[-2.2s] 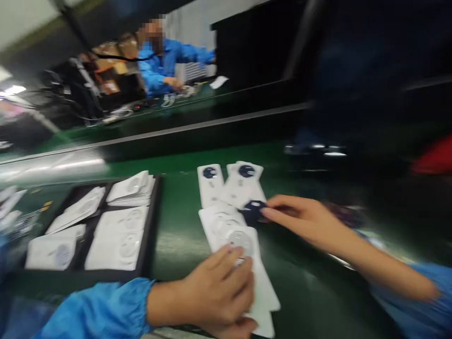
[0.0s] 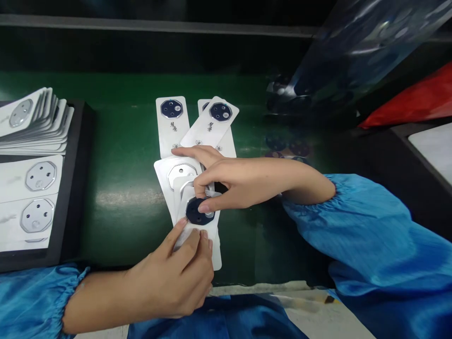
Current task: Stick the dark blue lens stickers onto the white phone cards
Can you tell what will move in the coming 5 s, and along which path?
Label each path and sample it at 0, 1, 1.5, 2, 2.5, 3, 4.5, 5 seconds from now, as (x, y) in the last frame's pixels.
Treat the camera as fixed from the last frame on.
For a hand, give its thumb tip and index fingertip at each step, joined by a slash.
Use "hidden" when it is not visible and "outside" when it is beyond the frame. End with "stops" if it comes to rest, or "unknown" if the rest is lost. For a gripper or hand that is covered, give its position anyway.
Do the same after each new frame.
white phone card: (199, 235) (197, 235) (195, 235) (194, 235) (194, 234) (195, 234) (217, 124) (217, 130)
dark blue lens sticker: (200, 211) (201, 210) (202, 210) (202, 210) (201, 210) (201, 210) (228, 98) (223, 108)
left hand: (210, 281)/(211, 251) (212, 282)/(213, 250) (210, 280)/(214, 248) (209, 279)/(214, 248) (209, 279)/(214, 248) (209, 280)/(213, 249) (200, 264)/(211, 240) (197, 252)/(210, 235)
right hand: (205, 215)/(212, 209) (206, 210)/(212, 207) (207, 215)/(216, 207) (207, 212)/(216, 206) (207, 211)/(213, 206) (205, 211)/(217, 205) (243, 79)/(239, 85) (267, 164)/(271, 124)

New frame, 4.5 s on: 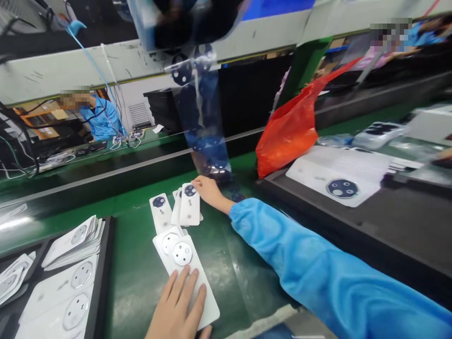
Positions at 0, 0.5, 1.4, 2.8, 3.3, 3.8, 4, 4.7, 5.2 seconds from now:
dark blue lens sticker: hidden hidden (218, 204) (194, 254) (185, 254) stops
left hand: (204, 319)/(205, 288) (202, 311)/(205, 287) (197, 318)/(207, 289) (207, 329)/(211, 289) (211, 332)/(211, 288) stops
right hand: (193, 182)/(193, 184) (227, 218)/(217, 196) (219, 216)/(220, 219) (185, 239)/(189, 224) (183, 246)/(188, 230) (183, 246)/(188, 232) (184, 246)/(189, 234) stops

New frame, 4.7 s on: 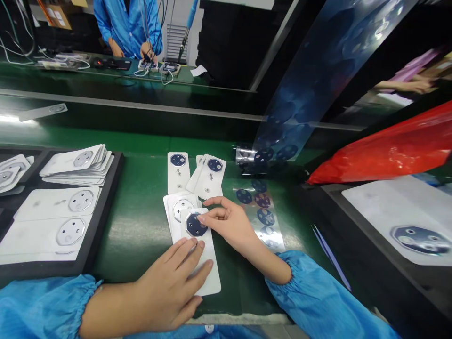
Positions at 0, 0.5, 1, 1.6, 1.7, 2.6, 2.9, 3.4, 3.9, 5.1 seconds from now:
white phone card: (201, 250) (200, 250) (201, 250) (200, 249) (200, 249) (213, 176) stops
dark blue lens sticker: (196, 224) (196, 224) (196, 225) (195, 224) (194, 224) (219, 161) (215, 165) stops
dark blue lens sticker: hidden hidden hidden hidden hidden hidden hidden (243, 186) hidden (188, 211)
left hand: (200, 299)/(212, 264) (197, 298)/(212, 265) (195, 295)/(213, 264) (191, 292)/(214, 266) (190, 292)/(213, 266) (191, 283)/(211, 262) (195, 280)/(208, 259) (185, 277)/(209, 261) (186, 283)/(212, 263) (189, 296)/(211, 265)
right hand: (197, 216)/(203, 206) (197, 216)/(203, 208) (192, 221)/(195, 218) (192, 213)/(199, 213) (198, 210)/(199, 214) (227, 163)/(230, 157) (248, 187)/(242, 179) (239, 190)/(236, 185) unknown

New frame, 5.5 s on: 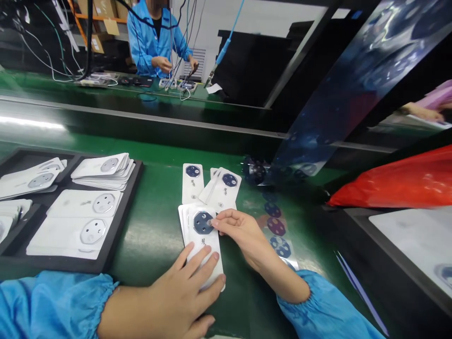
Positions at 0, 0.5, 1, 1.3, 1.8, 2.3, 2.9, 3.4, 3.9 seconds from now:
white phone card: (206, 246) (206, 246) (202, 246) (202, 245) (201, 245) (200, 245) (226, 193) stops
dark blue lens sticker: (203, 222) (202, 222) (200, 222) (199, 222) (197, 222) (195, 220) (226, 178) (219, 178) (219, 178)
left hand: (210, 320)/(224, 280) (210, 316)/(226, 280) (202, 309)/(226, 279) (202, 309)/(226, 279) (203, 307)/(225, 279) (199, 306)/(227, 280) (197, 292)/(224, 269) (205, 299)/(227, 278) (210, 304)/(213, 303)
right hand: (210, 221)/(216, 221) (211, 221)/(216, 219) (211, 220)/(216, 219) (211, 220)/(216, 219) (212, 218)/(215, 225) (210, 208)/(211, 209) (248, 172)/(251, 170) (273, 207)/(270, 192) (275, 205)/(273, 207)

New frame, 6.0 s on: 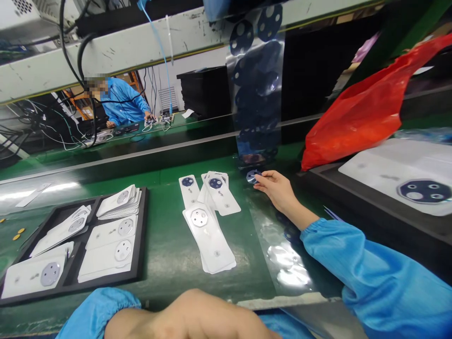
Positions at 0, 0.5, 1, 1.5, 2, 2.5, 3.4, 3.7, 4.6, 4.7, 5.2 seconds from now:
dark blue lens sticker: (253, 176) (252, 182) (251, 177) (231, 197) (206, 221) stops
right hand: (255, 176)/(261, 177) (250, 179)/(252, 180) (251, 178)/(253, 181) (231, 191)/(236, 196) (202, 214)/(208, 215) stops

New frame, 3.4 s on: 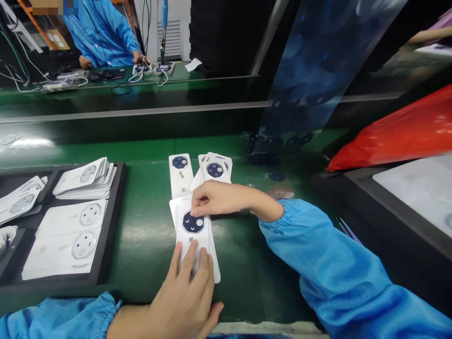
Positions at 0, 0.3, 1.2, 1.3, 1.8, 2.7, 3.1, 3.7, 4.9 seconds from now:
white phone card: (194, 245) (193, 244) (193, 244) (193, 244) (193, 245) (193, 240) (248, 172) (230, 187) (230, 187)
dark blue lens sticker: (193, 221) (192, 221) (193, 221) (193, 221) (193, 221) (191, 217) (248, 149) (226, 169) (226, 169)
left hand: (222, 304)/(213, 261) (223, 304)/(213, 262) (222, 305)/(213, 262) (222, 305)/(213, 262) (220, 303)/(213, 261) (218, 301)/(214, 260) (211, 290)/(226, 262) (208, 282)/(226, 260) (207, 290)/(224, 262)
right hand: (192, 216)/(200, 218) (192, 216)/(199, 217) (192, 216)/(199, 217) (191, 216)/(198, 217) (192, 216)/(200, 218) (193, 213)/(200, 207) (244, 154)/(247, 144) (283, 214)/(274, 190) (314, 202)/(313, 204)

